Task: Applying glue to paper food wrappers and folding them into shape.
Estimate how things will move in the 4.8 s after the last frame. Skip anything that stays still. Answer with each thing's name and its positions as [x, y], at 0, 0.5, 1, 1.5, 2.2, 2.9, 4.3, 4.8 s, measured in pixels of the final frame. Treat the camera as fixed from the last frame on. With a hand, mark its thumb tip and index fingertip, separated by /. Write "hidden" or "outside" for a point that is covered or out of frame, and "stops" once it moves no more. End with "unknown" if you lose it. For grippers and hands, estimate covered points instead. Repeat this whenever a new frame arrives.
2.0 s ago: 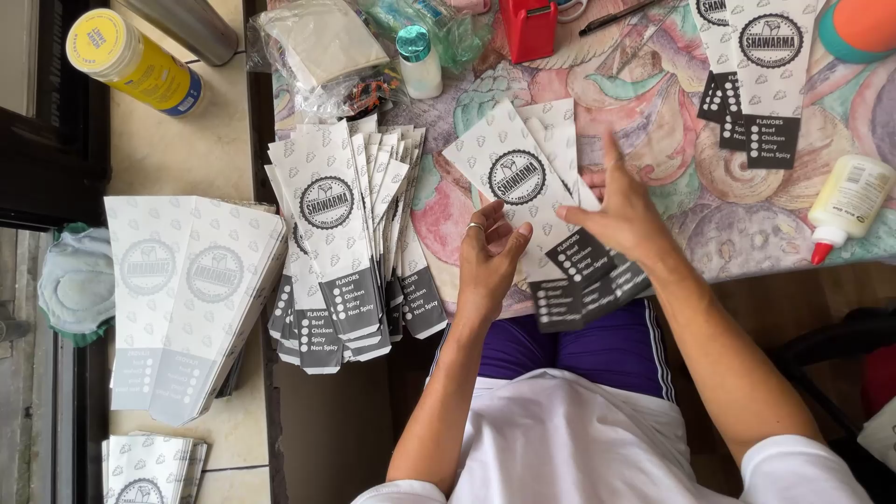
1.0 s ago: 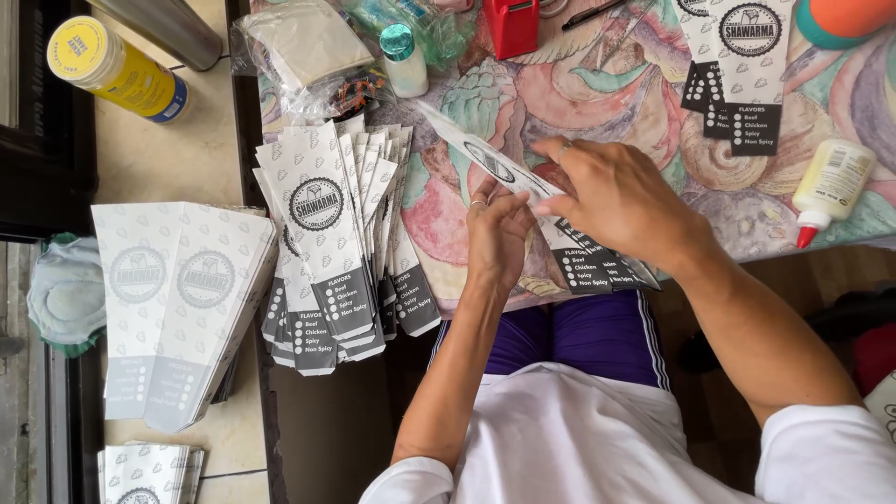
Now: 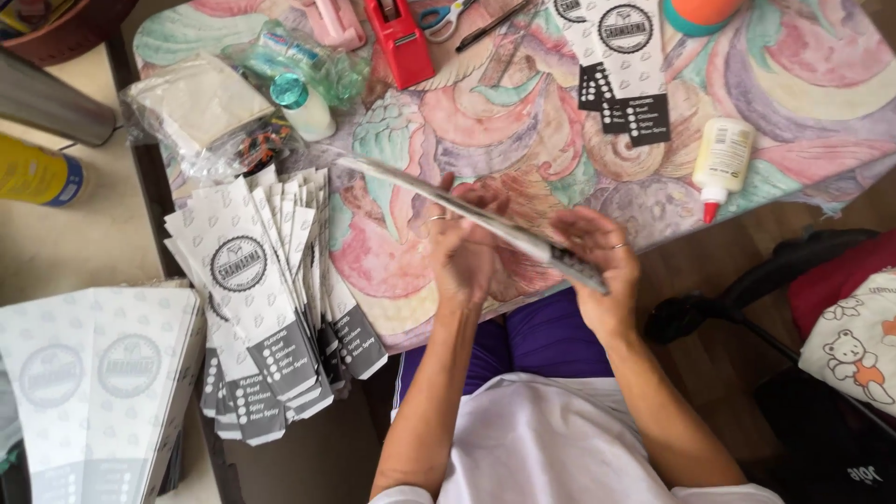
small bunch of shawarma wrappers: [473, 220] [508, 219] [505, 238] [506, 236] [510, 225] [508, 230] [523, 207] [540, 199]
left hand: [473, 218]/[449, 174] [409, 245]/[349, 210] [445, 254]/[405, 209] [442, 243]/[403, 206] [438, 248]/[404, 211] [432, 250]/[400, 213] [440, 244]/[415, 206] [447, 237]/[420, 206]
right hand: [545, 258]/[580, 205] [562, 228]/[587, 186] [627, 204]/[635, 176] [633, 194]/[640, 181] [637, 194]/[648, 176] [622, 207]/[639, 196] unknown

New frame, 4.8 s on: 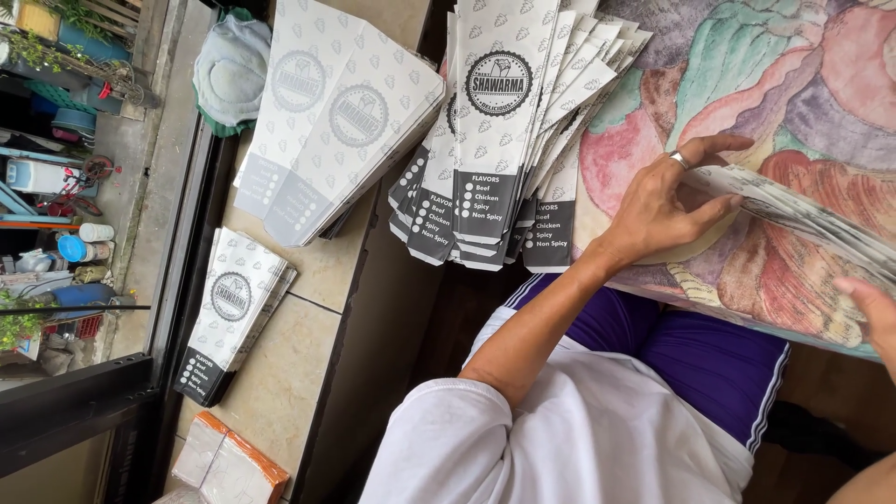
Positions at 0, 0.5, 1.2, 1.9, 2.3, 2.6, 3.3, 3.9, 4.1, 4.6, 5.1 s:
small bunch of shawarma wrappers: [819, 224] [851, 206] [790, 218] [795, 220] [824, 200] [758, 200] outside [868, 116] stops
left hand: [737, 202]/[747, 147] [531, 172]/[502, 139] [491, 160]/[488, 172] [503, 160]/[480, 143] [581, 165]/[554, 141] [708, 191]/[660, 126] [803, 128]/[889, 36] [684, 315]/[681, 285] [695, 316]/[687, 308] [699, 331]/[682, 327] [687, 333]/[666, 345]
right hand: [845, 286]/[834, 272] outside [828, 257]/[864, 232] [829, 258]/[865, 235] [847, 234]/outside [728, 259]/[770, 212] outside [746, 333]/[760, 307] [745, 331]/[748, 329] [736, 338]/[747, 348] [763, 353]/[759, 373]

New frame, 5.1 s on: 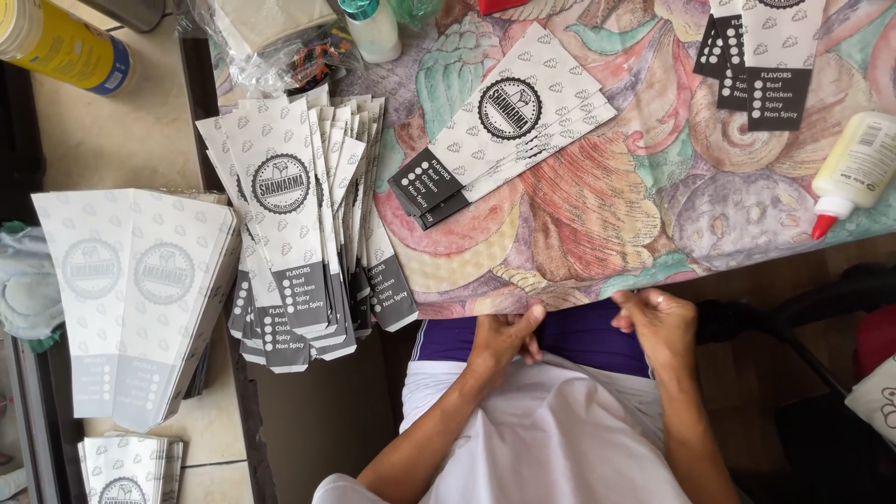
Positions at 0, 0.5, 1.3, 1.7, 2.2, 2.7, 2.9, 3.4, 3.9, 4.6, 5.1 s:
glue bottle with red nozzle: [855, 165] [856, 166] [886, 198] [855, 205] [825, 188] [739, 146] [763, 141] [716, 158] [564, 222] [684, 199] [591, 259]
shawarma paper wrapper: hidden hidden [500, 109] [566, 179] [564, 182] [569, 170] [571, 171] [570, 172] [564, 171] [563, 182] [568, 180]
left hand: [542, 309]/[537, 326] [472, 190]/[437, 132] [470, 176]/[436, 109] [535, 251]/[513, 191] [539, 235]/[529, 216] [521, 211]/[511, 227] [515, 214]/[512, 220] [516, 210]/[511, 218] [512, 217]/[510, 214] [515, 238]/[519, 220] [536, 269]/[546, 230]
right hand: [614, 292]/[620, 309] [830, 176]/[882, 165] [868, 212]/[883, 184] [857, 209]/[866, 184] [821, 192]/[855, 179] [721, 157]/[772, 132] [747, 145]/[800, 131] [700, 163]/[747, 137] [557, 235]/[583, 206] [690, 200]/[702, 174] [600, 244]/[577, 207]

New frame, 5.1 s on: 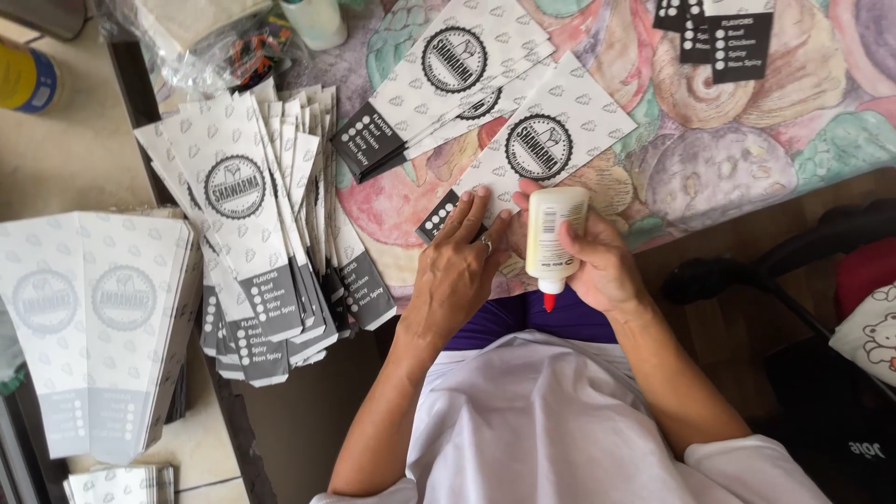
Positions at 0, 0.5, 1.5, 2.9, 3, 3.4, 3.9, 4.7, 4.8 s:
glue bottle with red nozzle: [556, 238] [614, 190] [617, 178] [799, 168] [795, 170] [792, 168] [795, 166] [785, 167] [782, 161]
shawarma paper wrapper: [526, 158] [521, 161] [521, 161] [589, 192] [600, 122] outside outside [700, 31] [700, 31]
left hand: [505, 253]/[510, 212] [502, 261]/[508, 215] [448, 248]/[440, 222] [520, 255]/[527, 228] [520, 208]/[535, 163] outside [736, 48]/outside [490, 237]/[501, 196] [481, 237]/[497, 196]
right hand: [562, 223]/[537, 186] [629, 167]/[600, 137] [628, 162]/[602, 123] [840, 155]/[804, 119] [837, 157]/[796, 123] [826, 156]/[794, 123] [833, 153]/[795, 122] [816, 159]/[788, 125] [810, 158]/[810, 126]

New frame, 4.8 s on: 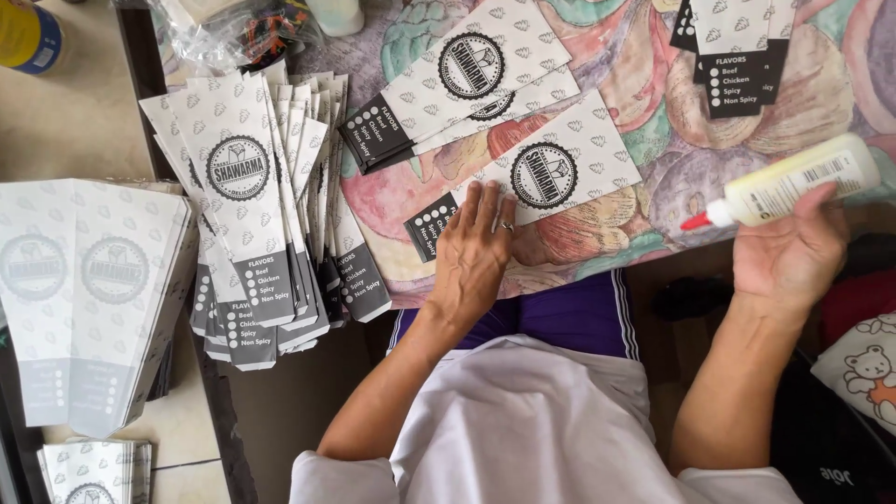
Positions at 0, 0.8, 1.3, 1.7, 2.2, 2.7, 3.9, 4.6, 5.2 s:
glue bottle with red nozzle: [795, 183] [721, 167] [610, 196] [504, 229] [679, 214] [555, 251] [640, 222] [508, 254] [553, 193]
left hand: [487, 235]/[507, 195] [492, 204]/[487, 202] [491, 195]/[469, 208] [488, 197]/[483, 201] [488, 236]/[505, 219] [488, 254]/[501, 241] [458, 286]/[457, 243] [436, 245]/[426, 215] [511, 273]/[480, 210]
right hand: [824, 183]/[826, 151] [711, 174]/[752, 161] [606, 204]/[636, 183] [504, 242]/[524, 222] [714, 219]/[696, 185] [563, 240]/[545, 197] [657, 218]/[644, 171] [512, 230]/[491, 199] [564, 171]/[533, 146]

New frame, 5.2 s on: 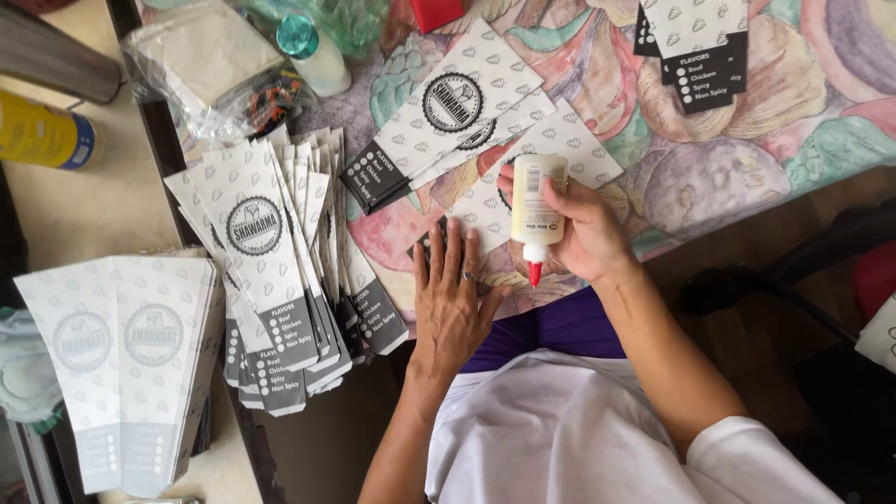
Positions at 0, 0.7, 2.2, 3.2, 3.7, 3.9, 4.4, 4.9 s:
glue bottle with red nozzle: [539, 206] [779, 149] [743, 167] [764, 155] [736, 169] [725, 175] [695, 190] [500, 331]
shawarma paper wrapper: [515, 193] [609, 31] [665, 62] stops
left hand: [511, 287]/[472, 231] [583, 141]/[620, 86] [444, 256]/[442, 242] [449, 268]/[452, 263] [440, 252]/[425, 223] [441, 251]/[430, 231] [455, 242]/[442, 237] [481, 255]/[466, 241]
right hand: [544, 184]/[514, 165] [818, 131]/[783, 106] [754, 146]/[742, 127] [764, 135]/[762, 125] unknown

